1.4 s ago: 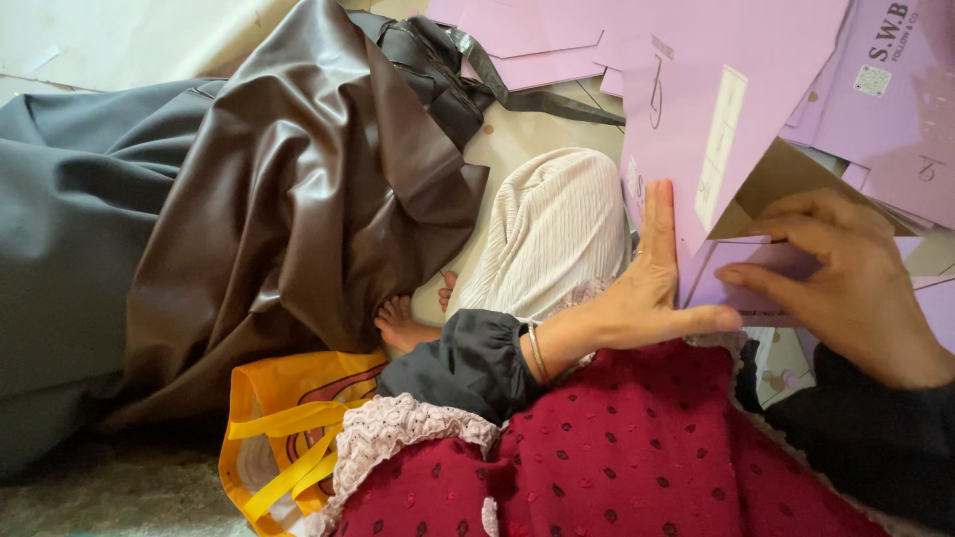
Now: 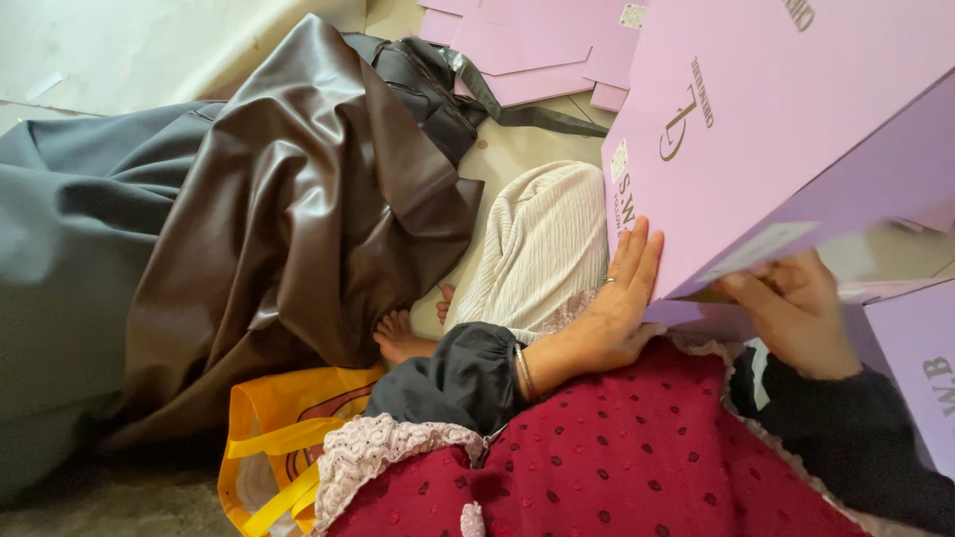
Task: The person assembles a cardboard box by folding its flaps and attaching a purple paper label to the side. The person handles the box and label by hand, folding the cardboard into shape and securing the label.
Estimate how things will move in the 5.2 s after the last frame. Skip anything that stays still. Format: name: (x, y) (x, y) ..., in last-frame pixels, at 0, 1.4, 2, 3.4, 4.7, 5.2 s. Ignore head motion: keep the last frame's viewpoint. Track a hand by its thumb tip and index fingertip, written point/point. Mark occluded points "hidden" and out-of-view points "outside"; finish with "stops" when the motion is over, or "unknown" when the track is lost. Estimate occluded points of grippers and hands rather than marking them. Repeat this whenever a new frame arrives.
purple cardboard box with open lid: (761, 172) (713, 186) (652, 169) (699, 167) (680, 131) (642, 134)
left hand: (661, 328)/(654, 236) (653, 254)/(688, 233) (665, 272)/(669, 263) (721, 268)/(699, 254) (706, 217)/(701, 217) (715, 229)/(699, 236)
right hand: (738, 280)/(743, 243) (724, 292)/(721, 259) (708, 271)/(744, 278) (729, 295)/(724, 293) (740, 241)/(737, 243) (712, 233)/(717, 243)

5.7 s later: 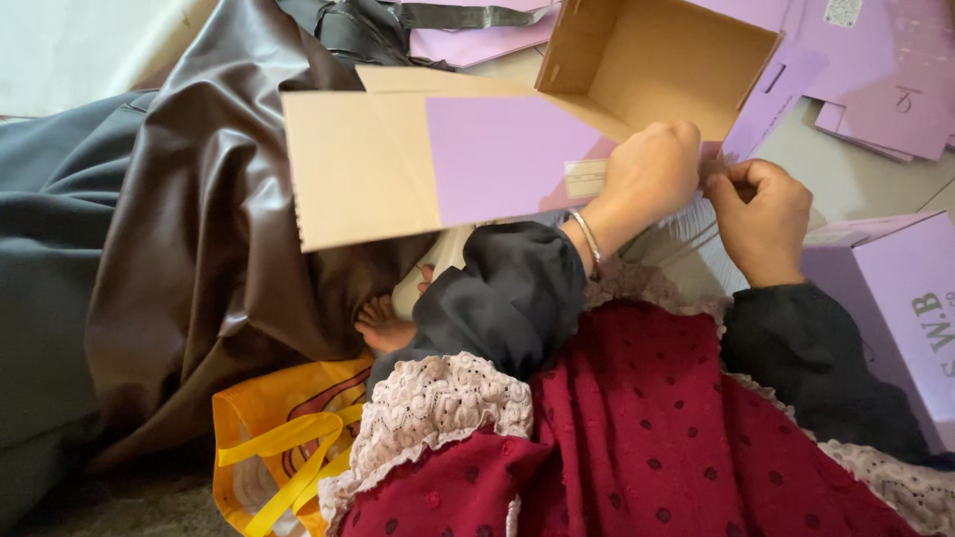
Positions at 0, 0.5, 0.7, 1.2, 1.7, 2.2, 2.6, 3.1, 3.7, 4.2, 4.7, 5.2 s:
purple cardboard box with open lid: (582, 112) (574, 120) (564, 123) (569, 131) (576, 135) (575, 131) (566, 123) (579, 104) (606, 103) (717, 148) (704, 152) (695, 149)
left hand: (700, 170)/(684, 151) (683, 168)/(670, 160) (674, 168)/(662, 159) (660, 165)/(656, 158) (671, 159)/(662, 147) (665, 163)/(659, 150) (677, 182)/(668, 149) (661, 207)/(650, 155) (634, 189)/(645, 159) (675, 256)/(708, 214) (626, 279)/(657, 234) (616, 289)/(638, 276)
right hand: (715, 175)/(720, 180) (702, 182)/(708, 187) (689, 182)/(699, 184) (687, 181)/(698, 178) (699, 170)/(702, 169) (688, 172)/(696, 180) (679, 183)/(687, 179) (662, 200)/(670, 186) (688, 180)/(687, 135) (724, 279)/(698, 252) (727, 253)/(702, 272) (688, 235)/(673, 238)

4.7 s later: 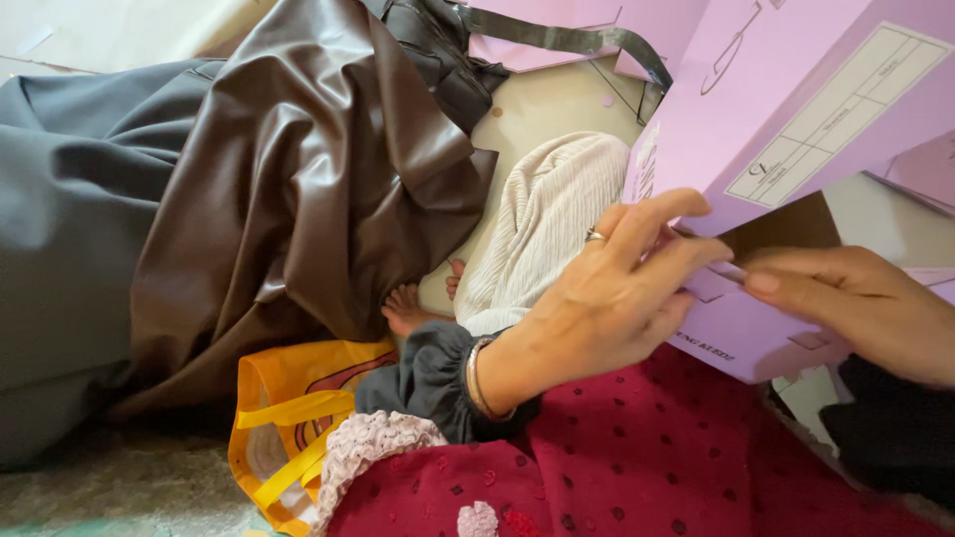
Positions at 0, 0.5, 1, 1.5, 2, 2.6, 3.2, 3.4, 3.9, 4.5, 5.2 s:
purple cardboard box with open lid: (768, 179) (760, 175) (753, 180) (762, 189) (763, 208) (789, 206) (875, 169) (908, 159) (855, 129) (834, 127) (804, 133)
left hand: (681, 293)/(723, 251) (665, 303)/(694, 292) (660, 311)/(686, 304) (648, 316)/(703, 318) (669, 328)/(683, 335) (678, 307)/(732, 276) (721, 323)/(808, 269) (718, 311)/(805, 250) (688, 311)/(769, 242) (677, 308)/(713, 242) (673, 298)/(695, 257)
right hand: (773, 284)/(742, 301) (736, 261)/(718, 263) (733, 264)/(718, 265) (766, 284)/(739, 278) (766, 303)/(738, 293) (759, 304)/(731, 299) (784, 354)/(787, 296) (766, 344)/(781, 307) (747, 325)/(769, 291) (756, 314)/(781, 293) (723, 314)/(742, 297)

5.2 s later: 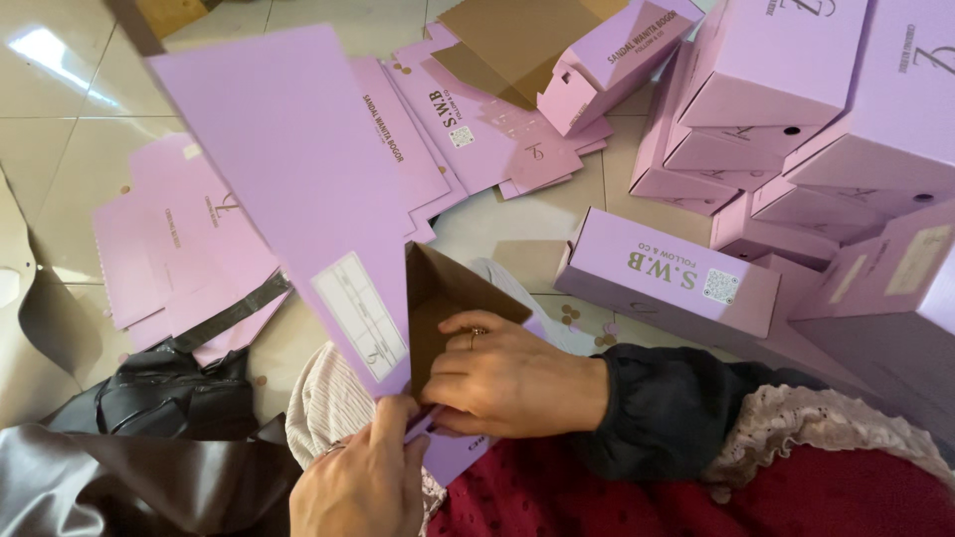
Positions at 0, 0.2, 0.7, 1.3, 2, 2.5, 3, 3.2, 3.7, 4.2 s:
purple cardboard box with open lid: (373, 291) (343, 293) (323, 330) (369, 326) (372, 320) (377, 306) (374, 298) (353, 316) (344, 329) (358, 332)
left hand: (420, 437)/(406, 398) (419, 427)/(395, 388) (450, 401)/(425, 372) (472, 376)/(463, 369) (455, 374)/(452, 370) (453, 364)/(445, 364) (446, 351)/(440, 351) (450, 353)/(446, 352) (432, 347)/(430, 344) (431, 332)/(430, 335)
right hand: (439, 430)/(439, 407) (431, 422)/(428, 398) (455, 375)/(439, 370) (486, 364)/(492, 356) (496, 350)/(497, 353) (489, 354)/(493, 359) (478, 339)/(479, 342) (479, 334)/(482, 336) (465, 345)/(470, 341) (451, 327)/(464, 325)

